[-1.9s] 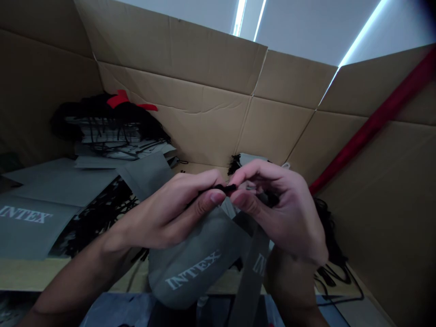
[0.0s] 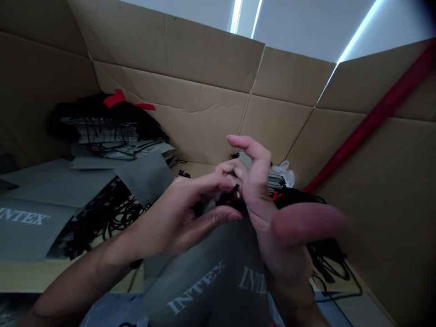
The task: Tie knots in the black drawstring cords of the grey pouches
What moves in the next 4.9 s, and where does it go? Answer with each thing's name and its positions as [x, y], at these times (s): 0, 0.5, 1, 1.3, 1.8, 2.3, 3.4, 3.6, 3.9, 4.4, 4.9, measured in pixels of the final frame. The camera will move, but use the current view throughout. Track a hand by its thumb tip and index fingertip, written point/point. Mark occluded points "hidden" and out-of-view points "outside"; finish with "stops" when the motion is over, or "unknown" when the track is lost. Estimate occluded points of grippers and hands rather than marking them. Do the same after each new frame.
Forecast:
grey INTEX drawstring pouch: [187, 282] [175, 263] [167, 272] [180, 237] [171, 249] [168, 254] [196, 229] [196, 230] [185, 240] [192, 245] [187, 253]
grey INTEX pouch: [245, 277] [232, 266] [235, 229] [240, 224] [234, 220] [235, 225] [231, 224] [231, 223] [220, 227] [223, 229] [225, 236]
left hand: [246, 213]/[240, 202] [221, 181]/[219, 190] [211, 181]/[211, 201] [212, 176]/[217, 172] [225, 178]/[210, 190] [224, 174]/[212, 187] [223, 175]/[223, 176] [222, 177]/[227, 180] [210, 182]/[229, 185] [207, 200]/[214, 202] [212, 198]/[212, 199]
right hand: [247, 182]/[225, 140] [206, 214]/[215, 180] [244, 176]/[218, 159] [236, 191]/[245, 172] [229, 180]/[229, 184] [228, 185]/[235, 178] [227, 183]/[226, 180] [228, 183]/[229, 179] [226, 186]/[226, 182] [223, 200]/[218, 190] [222, 200]/[218, 196]

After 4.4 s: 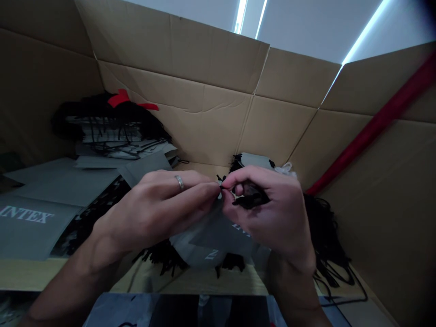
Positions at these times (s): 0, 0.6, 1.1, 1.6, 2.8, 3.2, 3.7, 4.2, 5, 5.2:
grey INTEX drawstring pouch: [198, 247] [192, 256] [190, 255] [187, 261] [176, 268] [191, 241] [188, 247] [200, 240] [191, 253] [185, 254]
grey INTEX pouch: [228, 232] [232, 239] [230, 238] [243, 234] [238, 245] [236, 227] [232, 222] [245, 237] [236, 244] [230, 246]
left hand: [212, 202]/[220, 204] [217, 200]/[218, 201] [222, 195]/[222, 190] [228, 195]/[226, 211] [216, 183]/[196, 212] [224, 181]/[210, 200] [224, 181]/[220, 200] [224, 183]/[212, 207] [230, 195]/[218, 219] [226, 197]/[211, 221]
right hand: [228, 202]/[223, 192] [228, 202]/[224, 198] [229, 191]/[230, 189] [220, 206]/[226, 189] [216, 203]/[231, 186] [229, 181]/[222, 179] [229, 180]/[219, 182] [240, 179]/[235, 168] [223, 190]/[239, 197] [221, 188]/[238, 200]

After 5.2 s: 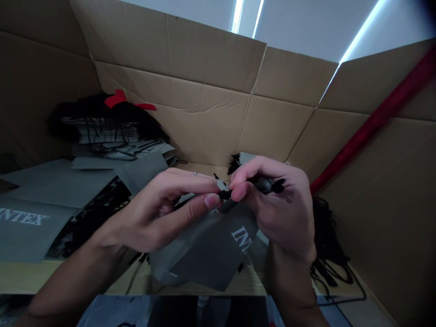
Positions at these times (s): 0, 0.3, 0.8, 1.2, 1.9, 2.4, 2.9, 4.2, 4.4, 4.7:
grey INTEX drawstring pouch: [176, 256] [178, 260] [172, 284] [171, 264] [156, 253] [158, 253] [163, 260] [198, 146] [187, 146] [183, 142]
grey INTEX pouch: [221, 247] [228, 244] [242, 288] [229, 275] [228, 232] [226, 234] [219, 231] [244, 236] [238, 246] [230, 259]
left hand: [219, 197]/[205, 222] [215, 187]/[199, 214] [237, 214]/[230, 217] [217, 186]/[208, 209] [218, 175]/[202, 203] [215, 177]/[205, 205] [219, 182]/[209, 207] [153, 107]/[152, 118] [147, 104]/[142, 114] [144, 104]/[138, 116]
right hand: [213, 188]/[231, 200] [218, 180]/[236, 186] [193, 237]/[216, 169] [203, 221]/[216, 184] [230, 198]/[239, 183] [225, 196]/[230, 184] [202, 200]/[211, 187] [239, 178]/[249, 189] [217, 196]/[221, 186] [207, 215]/[216, 183]

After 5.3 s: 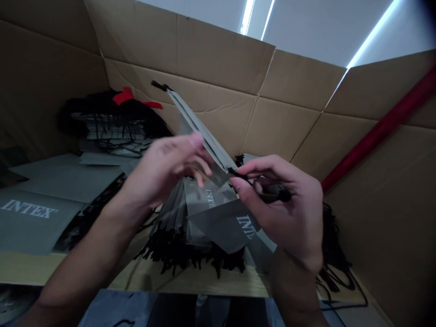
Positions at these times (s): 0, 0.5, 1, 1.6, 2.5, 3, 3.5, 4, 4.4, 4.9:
grey INTEX drawstring pouch: [201, 141] [220, 164] [215, 137] [211, 129] [236, 139] [217, 189] [215, 201] [210, 202] [207, 201] [204, 203]
grey INTEX pouch: [232, 225] [234, 233] [219, 237] [226, 247] [264, 258] [269, 247] [274, 247] [271, 255] [267, 253] [260, 258]
left hand: [213, 137]/[205, 160] [245, 170]/[212, 200] [243, 174]/[212, 201] [241, 165]/[206, 202] [242, 206]/[227, 200] [208, 184]/[202, 179] [203, 199]/[197, 186] [202, 234]/[195, 194] [197, 204]/[192, 190] [194, 207]/[195, 191]
right hand: [233, 181]/[236, 178] [222, 195]/[229, 195] [215, 195]/[233, 199] [209, 214]/[232, 198] [241, 175]/[257, 189] [232, 191]/[239, 197] [235, 203]/[239, 201] [232, 210]/[234, 205] [226, 209]/[224, 196] [219, 217]/[218, 206]

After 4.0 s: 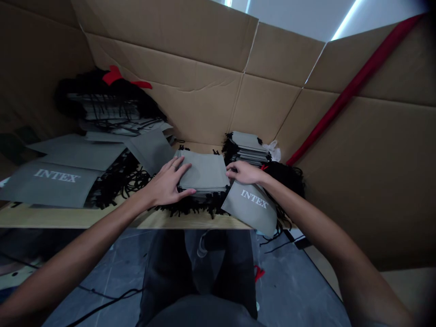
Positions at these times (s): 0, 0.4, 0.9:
grey INTEX pouch: [252, 204] [249, 203] [244, 207]
left hand: [198, 191]/[190, 165] [192, 171]/[188, 162] [190, 176]/[190, 164]
right hand: [222, 175]/[224, 173] [217, 174]/[215, 166] [211, 181]/[211, 174]

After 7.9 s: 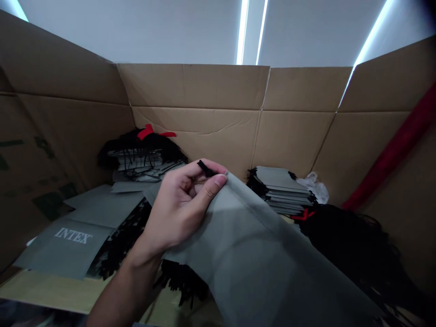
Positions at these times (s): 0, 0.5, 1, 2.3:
grey INTEX pouch: hidden hidden [335, 284] [296, 283]
grey INTEX drawstring pouch: [266, 263] [233, 253] [201, 243] [268, 278]

